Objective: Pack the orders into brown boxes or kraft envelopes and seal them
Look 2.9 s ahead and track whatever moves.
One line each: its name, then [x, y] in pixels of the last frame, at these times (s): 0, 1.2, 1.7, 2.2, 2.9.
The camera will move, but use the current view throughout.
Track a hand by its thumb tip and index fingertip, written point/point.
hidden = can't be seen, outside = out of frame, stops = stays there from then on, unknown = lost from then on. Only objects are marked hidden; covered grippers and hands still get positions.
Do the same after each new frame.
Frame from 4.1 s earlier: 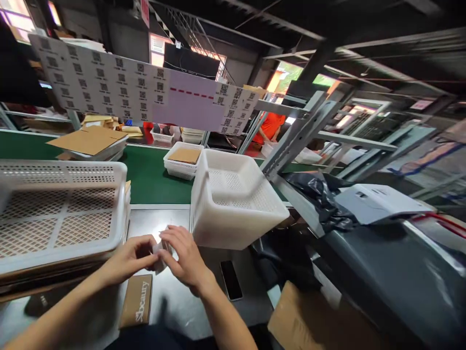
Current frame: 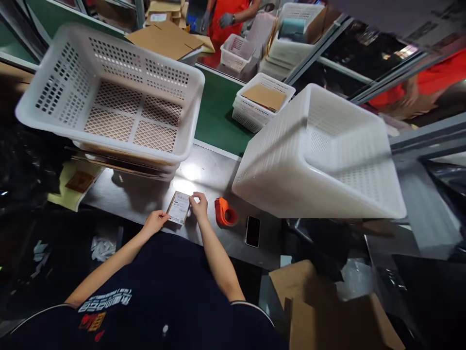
small brown printed box: [178, 209] [178, 209] [179, 208] [200, 227] hidden
white shipping label: [178, 207] [178, 209] [179, 207] [200, 226] hidden
left hand: [171, 216]/[167, 221] [169, 214]/[159, 220] [168, 212]/[161, 219] [187, 219]/[192, 215] [191, 228]/[193, 224]
right hand: [191, 197]/[192, 199] [172, 201]/[175, 189] [186, 206]/[195, 198] [199, 235]/[211, 229] [259, 294]/[256, 288]

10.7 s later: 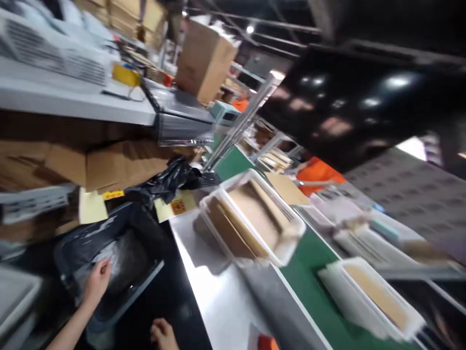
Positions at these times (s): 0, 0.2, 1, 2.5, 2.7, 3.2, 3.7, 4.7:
orange tape dispenser: [267, 343] [267, 343] [267, 343] [267, 343] [267, 343] [267, 343] outside outside
folding brown cardboard carton: [251, 214] [251, 214] [297, 271] [226, 310] [224, 309] [227, 310] [228, 316] [230, 322]
left hand: [112, 263]/[112, 260] [174, 244]/[174, 237] [306, 255]/[297, 247] [249, 296]/[246, 280] [242, 288]/[239, 289] [245, 294]/[238, 286] [249, 297]/[242, 289] [266, 313]/[253, 323]

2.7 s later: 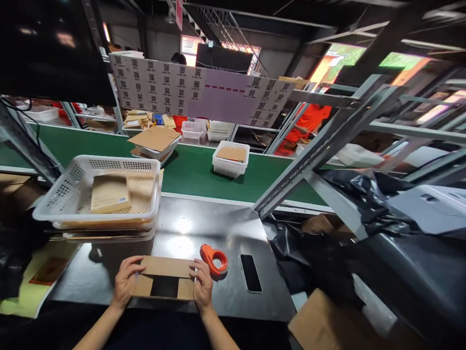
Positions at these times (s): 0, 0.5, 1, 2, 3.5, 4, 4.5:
orange tape dispenser: [214, 260] [214, 260] [211, 258] [174, 299] [165, 297] [204, 315] [185, 315]
folding brown cardboard carton: [165, 278] [166, 276] [170, 279] [165, 286] [161, 300] [163, 297] [134, 293]
left hand: [141, 267]/[145, 266] [141, 272]/[143, 266] [144, 269]/[145, 264] [149, 271]/[152, 285] [136, 288]/[148, 271] [147, 298]/[152, 272] [159, 335]/[170, 293]
right hand: [194, 274]/[189, 274] [188, 285]/[185, 275] [202, 268]/[207, 265] [164, 322]/[169, 312] [159, 305]/[166, 300] [200, 325]/[209, 327] [194, 332]/[195, 325]

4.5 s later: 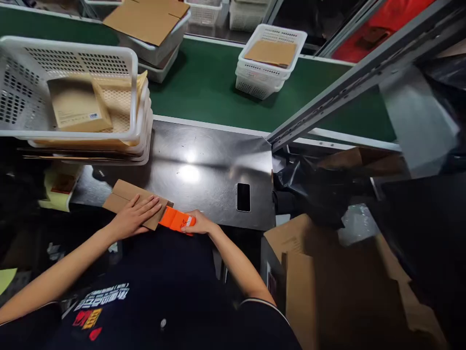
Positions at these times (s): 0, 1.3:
orange tape dispenser: [178, 221] [206, 188]
left hand: [154, 232]/[162, 207] [157, 224]/[176, 215]
right hand: [182, 232]/[184, 228] [197, 196]/[202, 191]

